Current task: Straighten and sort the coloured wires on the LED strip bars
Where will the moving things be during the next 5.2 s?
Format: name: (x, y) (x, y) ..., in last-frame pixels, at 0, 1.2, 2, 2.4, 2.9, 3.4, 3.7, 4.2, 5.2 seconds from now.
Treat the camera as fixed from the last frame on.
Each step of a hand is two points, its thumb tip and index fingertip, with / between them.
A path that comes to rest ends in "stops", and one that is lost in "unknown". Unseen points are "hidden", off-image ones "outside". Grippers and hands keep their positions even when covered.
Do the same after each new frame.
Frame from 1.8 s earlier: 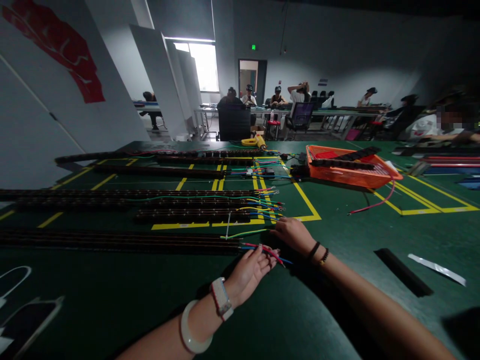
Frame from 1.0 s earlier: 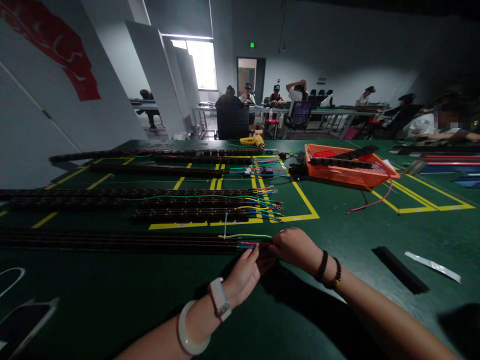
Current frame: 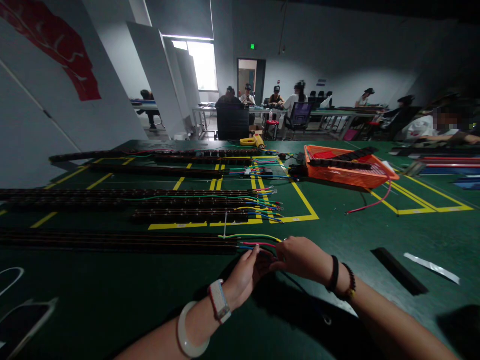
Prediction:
yellow wire: (253, 235) (253, 235) (246, 239) (245, 240) (243, 239) (243, 240) (249, 243) (253, 246) (250, 236)
red wire: (264, 245) (257, 244) (249, 245) (246, 245) (244, 245) (243, 246) (264, 248) stops
blue wire with ring terminal: (289, 277) (289, 268) (246, 249) (244, 248) (298, 247) (298, 255) (268, 254) (288, 259) (288, 261)
left hand: (261, 246)/(268, 252) (270, 257)/(275, 265) (272, 256)/(279, 272) (266, 251)/(275, 256) (255, 245)/(258, 244) (257, 243)/(260, 242) (256, 242)/(261, 246) stops
right hand: (275, 264)/(283, 260) (282, 250)/(285, 249) (254, 248)/(259, 248) (257, 249)/(255, 250) (259, 249)/(255, 248) (259, 262)/(252, 244) (269, 255)/(276, 256) (276, 262)/(271, 264) (274, 241)/(276, 235)

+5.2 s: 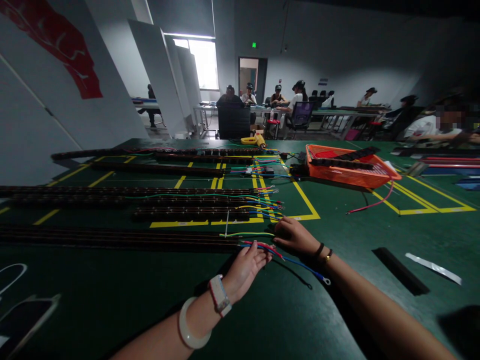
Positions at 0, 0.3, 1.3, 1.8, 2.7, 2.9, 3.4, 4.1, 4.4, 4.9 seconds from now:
blue wire with ring terminal: (289, 260) (289, 261) (289, 259) (290, 260) (289, 260) (289, 260) (264, 247) (288, 268) (266, 248) (283, 253)
dark green wire: (285, 267) (286, 267) (286, 266) (286, 266) (284, 267) (284, 267) (282, 273) (279, 281) hidden hidden
left hand: (258, 241)/(264, 247) (258, 241)/(264, 247) (258, 241)/(264, 247) (258, 240)/(263, 247) (258, 241)/(263, 247) (258, 241)/(263, 248) (259, 241)/(265, 244) (259, 242)/(268, 248) (260, 241)/(268, 245) (264, 242)/(274, 254)
right hand: (275, 240)/(277, 234) (278, 235)/(280, 235) (279, 226)/(274, 227) (280, 223)/(278, 225) (279, 229)/(276, 218) (283, 220)/(285, 225) (275, 245)/(281, 249) (277, 241)/(281, 243) (278, 244)/(286, 247) (299, 261)/(294, 264)

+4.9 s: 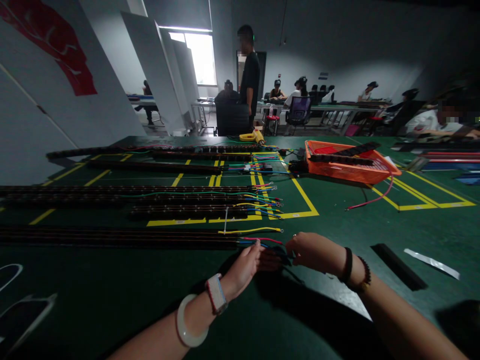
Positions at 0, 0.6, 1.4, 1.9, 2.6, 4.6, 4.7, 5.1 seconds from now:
red wire: (263, 239) (263, 239) (263, 239) (263, 239) (263, 239) (252, 240) stops
blue wire with ring terminal: (281, 250) (288, 263) (282, 257) (282, 257) (282, 257) (282, 257) (282, 257) (252, 246)
left hand: (261, 240)/(272, 252) (270, 248)/(280, 276) (275, 254)/(281, 275) (275, 254)/(280, 274) (287, 291)/(280, 308) unknown
right hand: (297, 258)/(292, 262) (291, 260)/(291, 262) (280, 209)/(279, 211) (279, 212)/(278, 213) (279, 210)/(278, 212) (263, 245)/(263, 243) (264, 247)/(265, 246) (263, 248)/(269, 248)

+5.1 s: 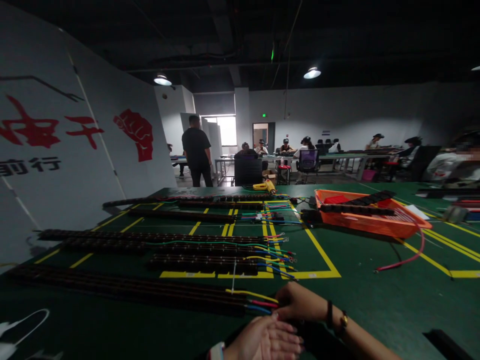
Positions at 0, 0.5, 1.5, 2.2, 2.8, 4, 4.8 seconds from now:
red wire: (264, 304) (262, 303) (253, 305) (275, 310) (276, 310) (273, 309) (272, 302)
blue wire with ring terminal: (263, 311) (262, 308) (252, 307) (255, 307) (255, 305) (268, 310) (294, 340)
left hand: (276, 311)/(293, 333) (281, 330)/(296, 338) (273, 303)/(278, 306) (271, 301)/(280, 314) (272, 301)/(279, 309) (276, 308)/(279, 313) (272, 303)/(284, 318)
right hand: (275, 316)/(284, 318) (276, 315)/(285, 320) (272, 327)/(266, 304) (292, 339)/(293, 329) (296, 321)/(294, 323) (285, 303)/(284, 299) (294, 307)/(292, 312)

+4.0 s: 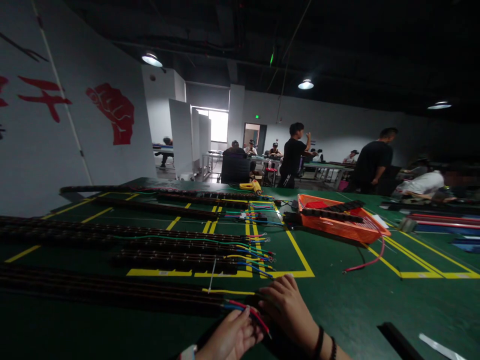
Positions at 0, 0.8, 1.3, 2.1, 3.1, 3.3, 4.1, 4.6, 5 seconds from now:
red wire: (249, 309) (248, 303) (248, 304) (247, 305) (247, 305) (247, 305) (244, 302) (248, 302) (243, 301)
blue wire with ring terminal: (244, 310) (266, 339) (264, 345) (261, 322) (247, 315) (247, 315) (240, 308) (245, 306) (239, 305)
dark green wire: hidden (254, 356) (244, 358) hidden hidden hidden hidden hidden hidden
left hand: (252, 308)/(254, 313) (248, 303)/(258, 318) (250, 304)/(257, 320) (249, 303)/(257, 322) (259, 318)/outside (263, 323)/outside (255, 312)/(262, 322) unknown
right hand: (260, 303)/(260, 299) (269, 307)/(267, 312) (265, 314)/(269, 312) (270, 340)/(260, 328) (267, 317)/(264, 302) (264, 312)/(264, 291) (251, 320)/(255, 309) (256, 304)/(255, 307) (252, 315)/(259, 314)

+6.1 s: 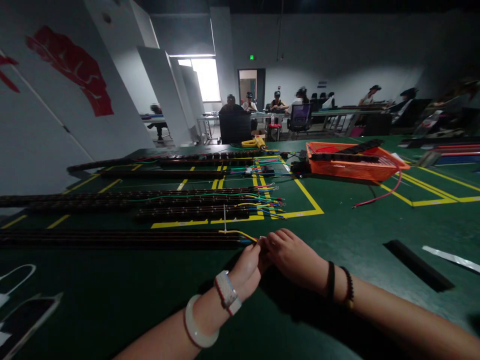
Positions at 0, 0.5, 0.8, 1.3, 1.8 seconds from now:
blue wire with ring terminal: (246, 241) (247, 242) (247, 242) (249, 241) (293, 263)
right hand: (270, 255)/(266, 247) (279, 264)/(282, 257) (278, 262)/(279, 254) (279, 249)/(283, 249) (276, 228)/(279, 228)

